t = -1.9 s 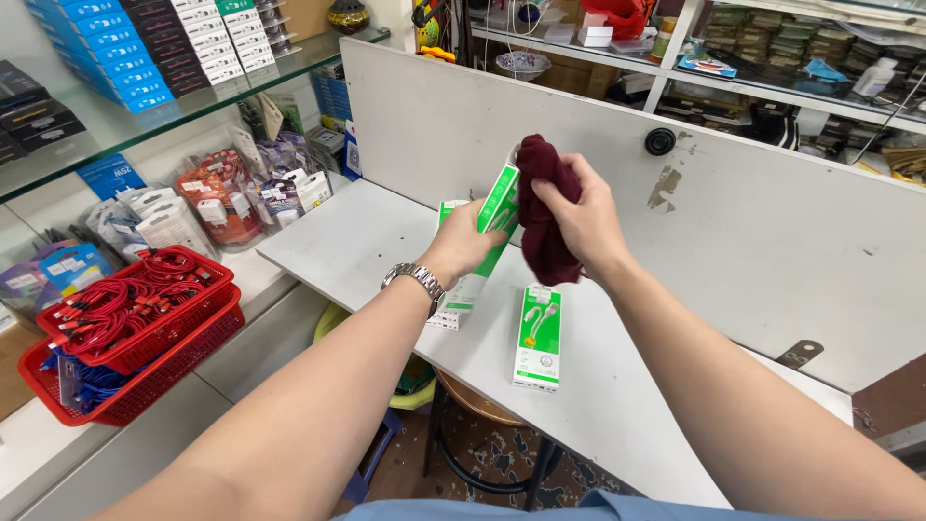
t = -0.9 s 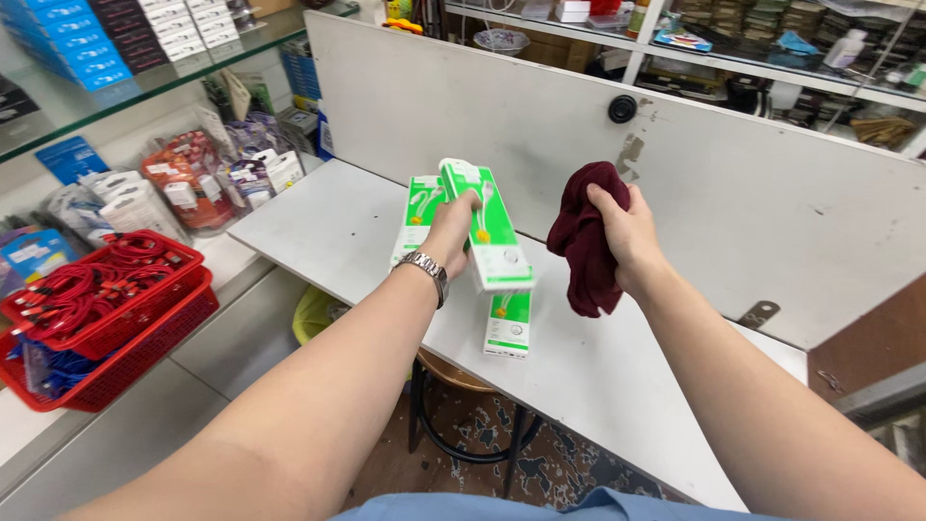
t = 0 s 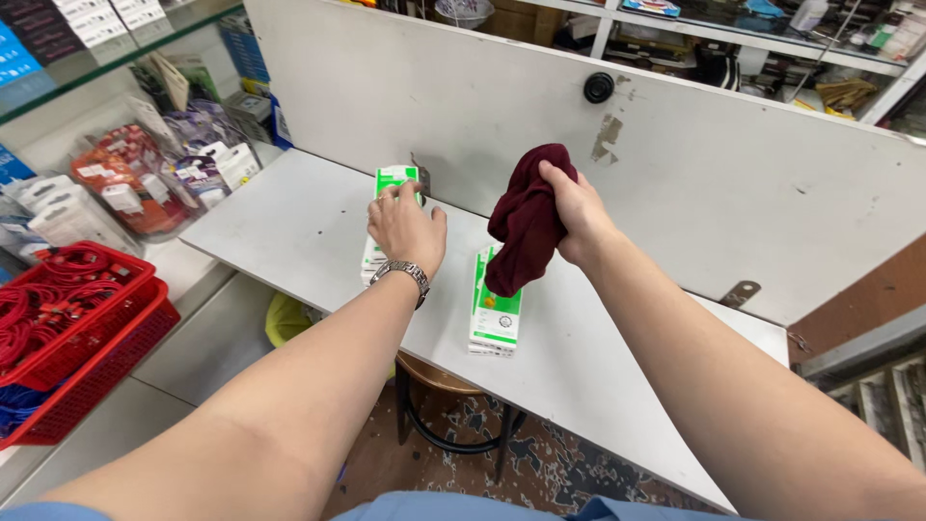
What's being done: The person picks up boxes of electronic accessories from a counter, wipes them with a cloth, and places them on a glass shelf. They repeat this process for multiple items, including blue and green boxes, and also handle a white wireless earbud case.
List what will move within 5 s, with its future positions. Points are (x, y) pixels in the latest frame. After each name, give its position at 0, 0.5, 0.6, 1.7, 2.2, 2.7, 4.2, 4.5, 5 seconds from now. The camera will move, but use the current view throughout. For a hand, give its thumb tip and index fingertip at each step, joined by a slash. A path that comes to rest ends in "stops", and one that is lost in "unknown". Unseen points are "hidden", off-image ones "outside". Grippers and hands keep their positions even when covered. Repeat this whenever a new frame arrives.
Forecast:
maroon cloth: (528, 217) (439, 234) (454, 234) (469, 220) (471, 277) (465, 236) (600, 283) (592, 284) (487, 207)
green and white cable box: (392, 210) (418, 169) (436, 181) (418, 237) (398, 205) (429, 228) (489, 287) (490, 287) (481, 310)
left hand: (437, 214)/(416, 187) (429, 224)/(377, 165) (439, 213)/(394, 167) (428, 213)/(427, 178) (364, 166)/(323, 142) (441, 165)/(445, 174) (480, 251)/(467, 235) (478, 249)/(470, 236) (411, 246)/(362, 195)
right hand: (546, 165)/(541, 168) (432, 177)/(442, 176) (433, 179)/(457, 171) (459, 160)/(478, 149) (448, 211)/(446, 209) (445, 183)/(443, 179) (620, 220)/(611, 236) (605, 222)/(594, 240) (495, 147)/(481, 165)

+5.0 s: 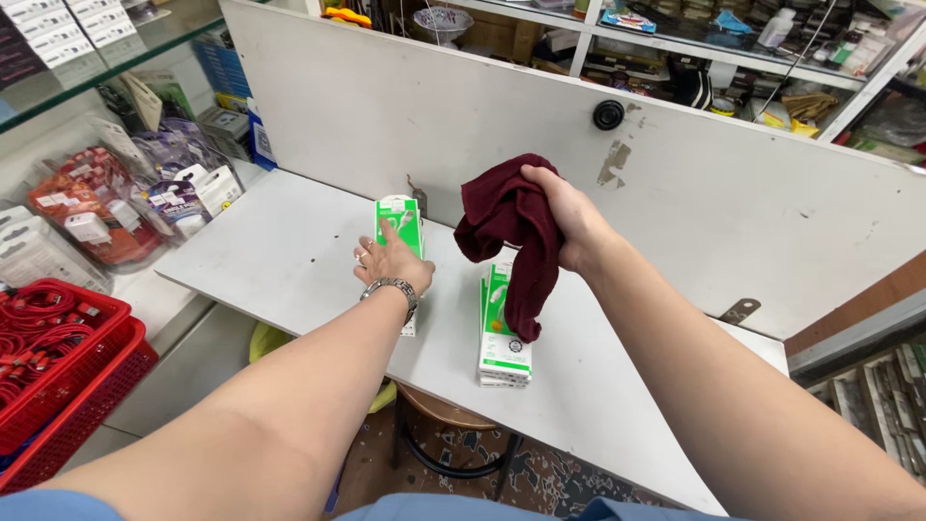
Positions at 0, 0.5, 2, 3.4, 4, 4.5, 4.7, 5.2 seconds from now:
maroon cloth: (518, 232) (458, 254) (518, 292) (553, 268) (487, 263) (567, 232) (563, 221) (600, 296)
green and white cable box: (398, 239) (404, 221) (448, 243) (514, 327) stops
green and white cable box: hidden (392, 272) (392, 272) (392, 272) (420, 206) (461, 234) (499, 264) (540, 239)
left hand: (432, 270)/(379, 219) (420, 235)/(388, 188) (438, 185)/(412, 181) (466, 231)/(453, 218) (446, 253)/(393, 222) (470, 210)/(465, 189) (522, 226)/(523, 200) (517, 201)/(519, 192)
right hand: (527, 171)/(510, 188) (417, 202)/(458, 193) (496, 242)/(489, 231) (538, 211)/(532, 234) (453, 200)/(454, 224) (535, 170)/(543, 159) (546, 185)/(549, 150) (592, 229)/(591, 214)

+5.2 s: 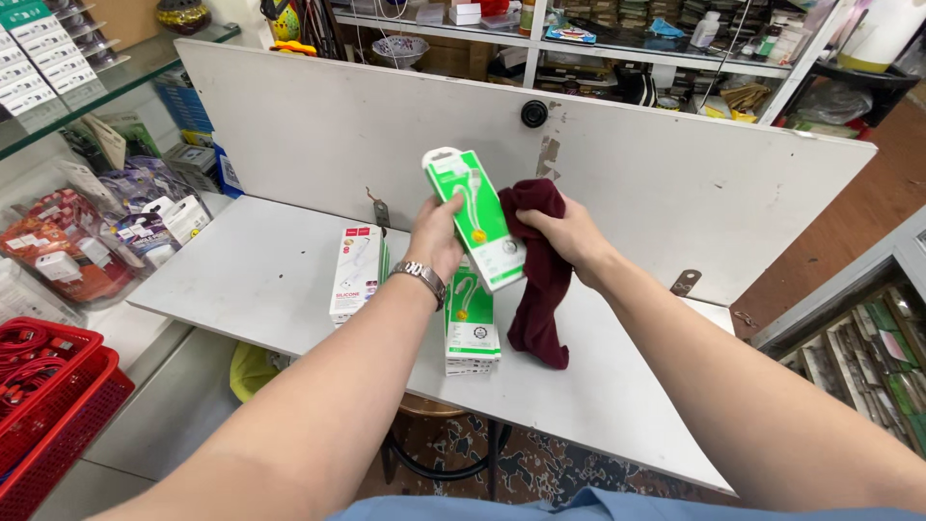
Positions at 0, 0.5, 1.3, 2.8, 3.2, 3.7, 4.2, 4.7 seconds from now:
maroon cloth: (543, 268) (557, 270) (571, 290) (586, 252) (582, 237) (604, 236) (610, 265) (587, 302)
green and white cable box: (476, 217) (484, 229) (465, 273) (509, 258) stops
white and red cable box: (356, 269) (356, 269) (356, 269) (527, 252) (541, 286) (556, 278) (571, 268) (472, 250)
left hand: (460, 192)/(462, 184) (450, 209)/(459, 208) (416, 265)/(389, 245) (532, 231)/(525, 210) (567, 248)/(571, 231) (576, 244)/(580, 226) (580, 234)/(579, 215) (469, 221)/(449, 199)
right hand: (524, 206)/(524, 195) (549, 229)/(554, 214) (483, 289)/(501, 259) (604, 230)/(608, 226) (586, 212)/(590, 197) (617, 207)/(618, 205) (635, 214)/(624, 221) (608, 241)/(588, 251)

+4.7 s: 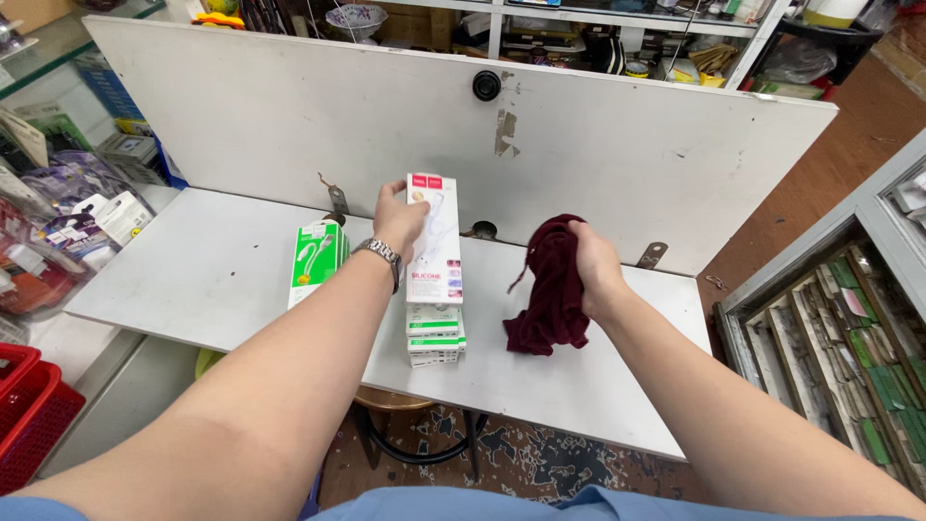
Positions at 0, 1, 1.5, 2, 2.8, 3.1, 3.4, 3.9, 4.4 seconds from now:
maroon cloth: (553, 289) (349, 202) (328, 266) (286, 266) (181, 255) (200, 266) (218, 269) (381, 239) (515, 279)
white and red cable box: (433, 239) (431, 286) (431, 286) (431, 286) (431, 286) (431, 286) (431, 286) (431, 286) hidden
green and white cable box: (314, 260) (314, 260) (286, 253) (254, 221) (148, 303) (132, 305) (139, 279) (303, 256) (433, 261)
left hand: (428, 207)/(406, 184) (322, 135)/(363, 153) (327, 290)/(273, 267) (249, 209)/(267, 227) (189, 266)/(186, 240) (169, 273)/(168, 250) (151, 241)/(150, 221) (286, 218)/(297, 217) (423, 233)/(403, 225)
right hand: (573, 222)/(553, 233) (321, 171)/(337, 150) (323, 229)/(350, 221) (263, 244)/(294, 203) (174, 227)/(168, 191) (185, 230)/(179, 199) (194, 219)/(197, 218) (362, 165)/(351, 186) (502, 216)/(488, 240)

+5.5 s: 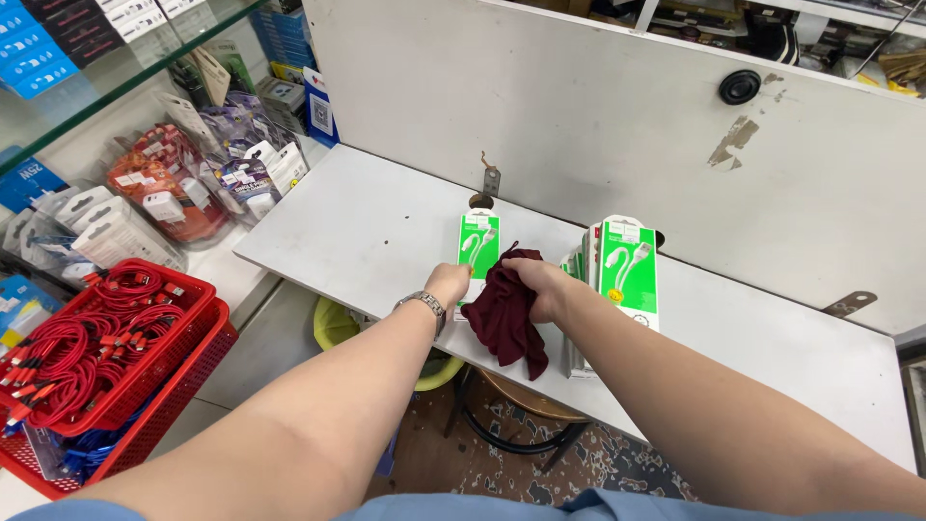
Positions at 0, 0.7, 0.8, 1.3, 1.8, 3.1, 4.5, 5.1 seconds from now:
maroon cloth: (506, 311) (530, 264) (532, 275) (542, 250) (507, 255) (564, 332) (509, 291) (495, 273)
green and white cable box: (477, 255) (487, 200) (479, 215) (463, 244) (460, 237) (641, 273) (637, 292) (637, 292)
green and white cable box: hidden (488, 312) (488, 312) (488, 312) (488, 312) (488, 312) (454, 253) (417, 281)
left hand: (469, 267)/(464, 277) (493, 226)/(483, 194) (483, 201)/(477, 193) (468, 245)/(470, 208) (458, 227)/(451, 194) (617, 258)/(614, 241) (465, 261)/(463, 258) (431, 231)/(417, 209)
right hand: (504, 262)/(494, 274) (515, 222)/(530, 192) (510, 233)/(519, 193) (536, 203)/(528, 183) (510, 192)/(492, 187) (662, 277)/(656, 260) (499, 256)/(511, 250) (490, 211)/(487, 201)

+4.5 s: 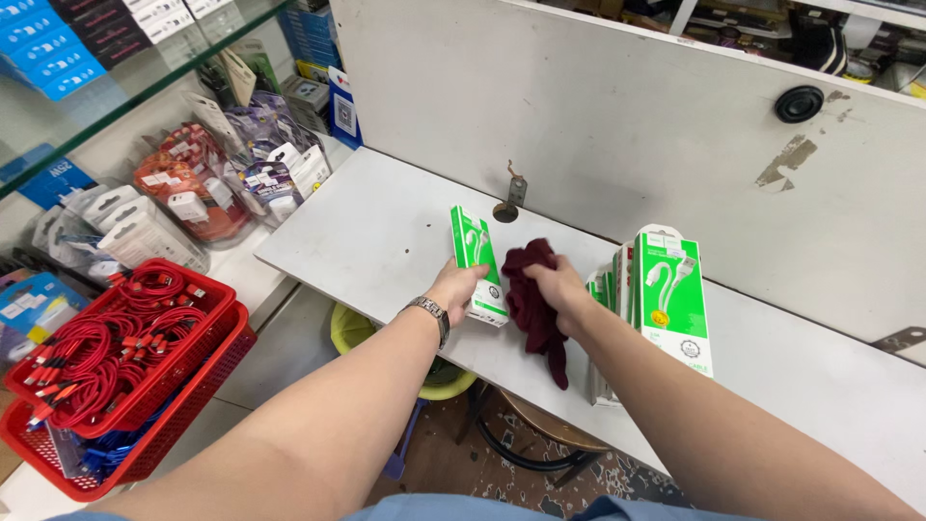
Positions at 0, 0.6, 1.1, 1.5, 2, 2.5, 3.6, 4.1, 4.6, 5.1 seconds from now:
maroon cloth: (534, 304) (521, 274) (500, 282) (490, 309) (499, 285) (502, 326) stops
green and white cable box: (479, 265) (447, 306) (469, 416) (425, 323) (373, 301) (644, 296) (770, 329) (489, 299) (138, 259) outside
left hand: (487, 269)/(484, 264) (456, 242)/(441, 217) (469, 304)/(473, 264) (412, 234)/(392, 197) (364, 256)/(380, 252) (579, 243)/(544, 221) (652, 273)/(648, 278) (457, 238)/(463, 232) (238, 215)/(254, 203) (100, 174)/(122, 160)
right hand: (524, 266)/(535, 259) (521, 224)/(516, 211) (490, 237)/(487, 227) (474, 269)/(460, 273) (481, 250)/(483, 264) (614, 268)/(601, 254) (690, 308)/(683, 309) (494, 268)/(486, 267) (264, 239)/(274, 242) (125, 180)/(138, 178)

